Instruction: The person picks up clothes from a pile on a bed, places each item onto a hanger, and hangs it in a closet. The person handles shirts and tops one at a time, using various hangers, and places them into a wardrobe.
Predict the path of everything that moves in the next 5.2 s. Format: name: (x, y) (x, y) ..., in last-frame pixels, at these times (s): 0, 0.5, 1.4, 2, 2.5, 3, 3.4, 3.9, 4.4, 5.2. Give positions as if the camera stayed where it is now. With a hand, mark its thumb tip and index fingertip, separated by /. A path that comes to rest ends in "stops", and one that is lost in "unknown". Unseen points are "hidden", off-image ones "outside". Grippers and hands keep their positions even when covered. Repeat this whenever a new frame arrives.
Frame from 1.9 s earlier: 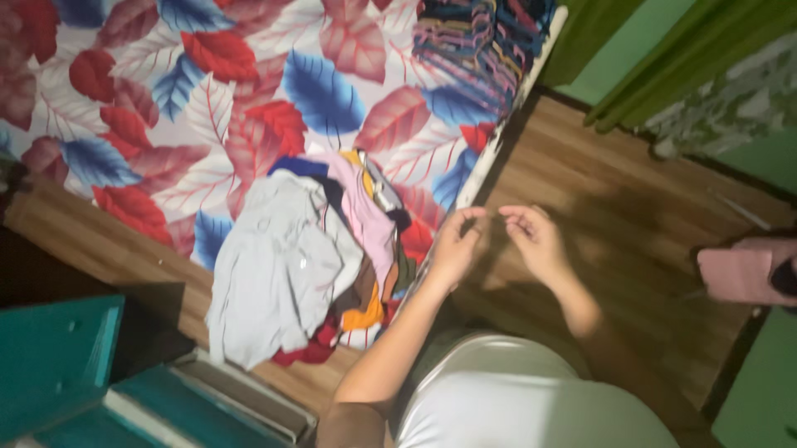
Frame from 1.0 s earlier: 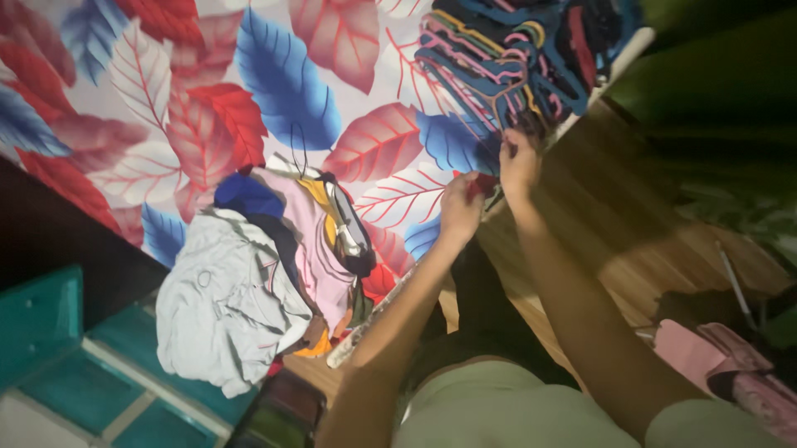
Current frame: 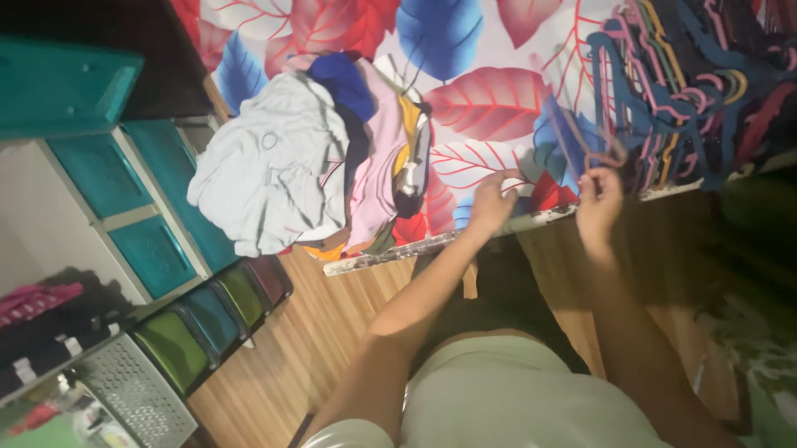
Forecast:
grey polo shirt with striped collar: (268, 164) (268, 164) (269, 181) (190, 218) (158, 300) (106, 331) (162, 290) (150, 325) (163, 337) (139, 369)
peach plastic hanger: (585, 149) (450, 187) (386, 213) (293, 205) (269, 194) (29, 321) (110, 210) (23, 296) (88, 290) outside
left hand: (514, 191)/(516, 175) (379, 198)/(377, 183) (335, 136)/(333, 134) (240, 178)/(247, 170) (101, 284)/(58, 266) outside outside outside (0, 377)/outside outside
right hand: (585, 175)/(589, 173) (462, 208)/(463, 189) (411, 240)/(410, 220) (320, 225)/(314, 205) (277, 208)/(274, 193) (293, 240)/(265, 247) (337, 187)/(297, 175) (254, 307)/(216, 306) (254, 240)/(262, 233) (169, 293)/(201, 264)

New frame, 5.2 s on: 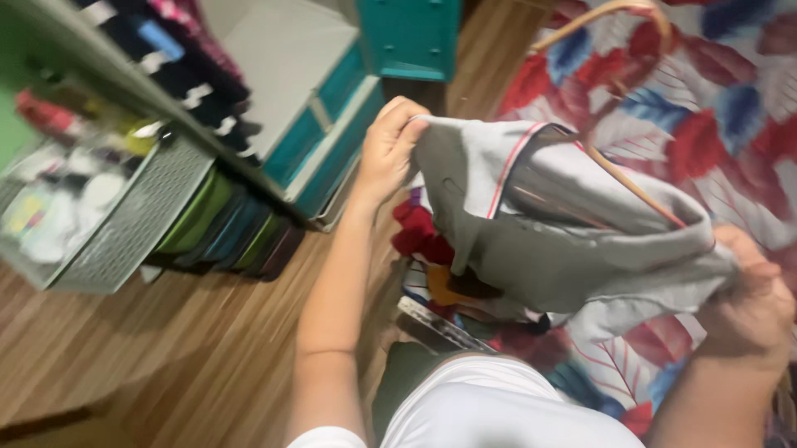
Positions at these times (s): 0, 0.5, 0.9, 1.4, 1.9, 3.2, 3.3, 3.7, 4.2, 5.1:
grey polo shirt with striped collar: (554, 236) (390, 170) (265, 101) outside outside outside outside outside (228, 30) (228, 30)
peach plastic hanger: (585, 143) (393, 49) outside outside outside hidden hidden hidden hidden hidden
left hand: (427, 121)/(425, 128) (217, 93)/(193, 51) (168, 151)/(145, 94) (172, 48)/outside outside outside outside outside outside (246, 21)/outside
right hand: (765, 272)/(691, 258) (505, 184)/(479, 180) (332, 117)/(336, 123) outside/(221, 6) outside outside outside outside outside (298, 33)/(301, 24)

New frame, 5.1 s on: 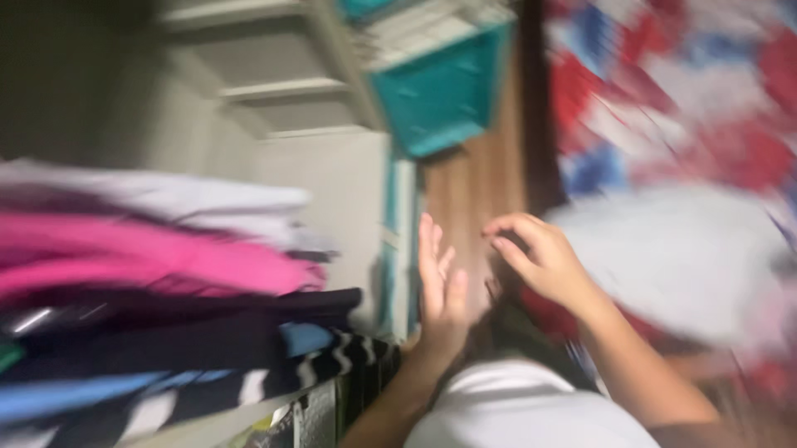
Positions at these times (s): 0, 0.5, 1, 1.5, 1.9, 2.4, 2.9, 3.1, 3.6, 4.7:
white long-sleeved top: (660, 255) (660, 255) (660, 255) (660, 255) (660, 255) (658, 254) (732, 270) (771, 275) outside outside
left hand: (462, 272)/(425, 225) (666, 370)/(653, 319) outside outside outside (785, 259)/(796, 251) outside outside outside outside
right hand: (499, 241)/(491, 229) (731, 392)/(727, 374) outside outside (779, 349)/(772, 337) (730, 334)/(718, 336) outside outside outside outside

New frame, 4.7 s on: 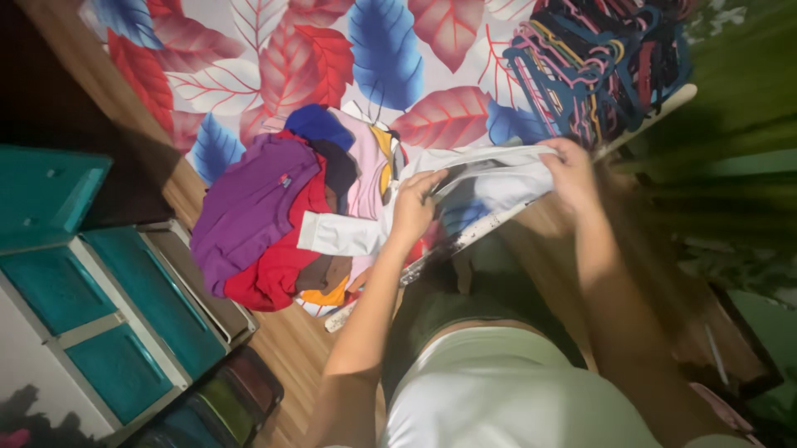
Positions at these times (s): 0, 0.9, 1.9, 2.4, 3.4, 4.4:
white long-sleeved top: (467, 187) (457, 164) (459, 163) (455, 166) (421, 157) (386, 186)
blue plastic hanger: (548, 90) (548, 90) (559, 37) (483, 101) (419, 90) (313, 135)
left hand: (426, 200)/(445, 172) (442, 182)/(436, 150) (423, 172)/(417, 137) (424, 156)/(431, 118) (369, 160)/(366, 142) (288, 308)/(222, 277)
right hand: (539, 157)/(536, 149) (539, 129)/(543, 116) (581, 52)/(579, 38) (523, 82)/(508, 81) (507, 79)/(492, 79) (401, 112)/(366, 112)

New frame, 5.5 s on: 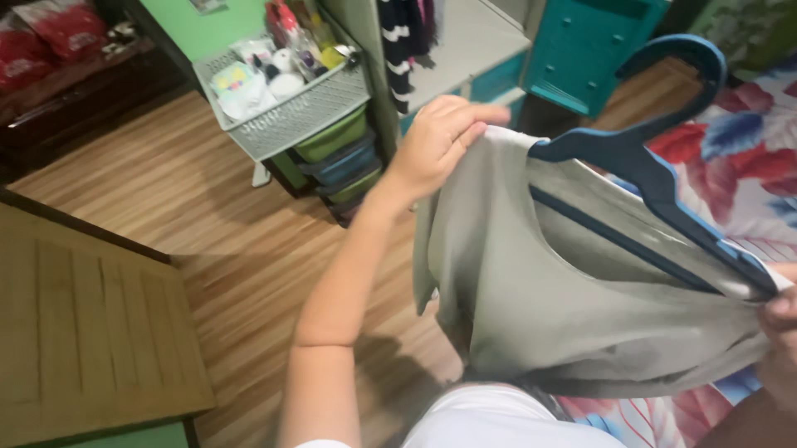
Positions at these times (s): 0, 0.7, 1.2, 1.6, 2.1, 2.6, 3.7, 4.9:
white long-sleeved top: (560, 280) (525, 104) outside outside outside outside outside outside
blue plastic hanger: (629, 168) (592, 13) outside outside outside outside outside hidden
left hand: (486, 126)/(503, 113) (419, 69)/(396, 1) outside outside outside outside outside outside
right hand: (750, 309)/(769, 289) (614, 126)/(616, 116) outside outside outside outside outside outside

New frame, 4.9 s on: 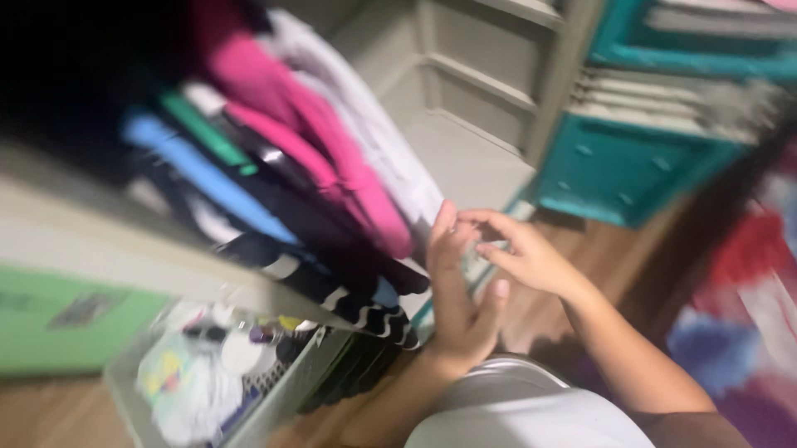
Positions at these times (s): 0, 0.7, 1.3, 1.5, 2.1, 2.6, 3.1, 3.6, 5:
left hand: (500, 276)/(469, 228) outside outside outside outside outside outside outside outside
right hand: (479, 248)/(465, 216) outside outside outside outside outside outside outside outside

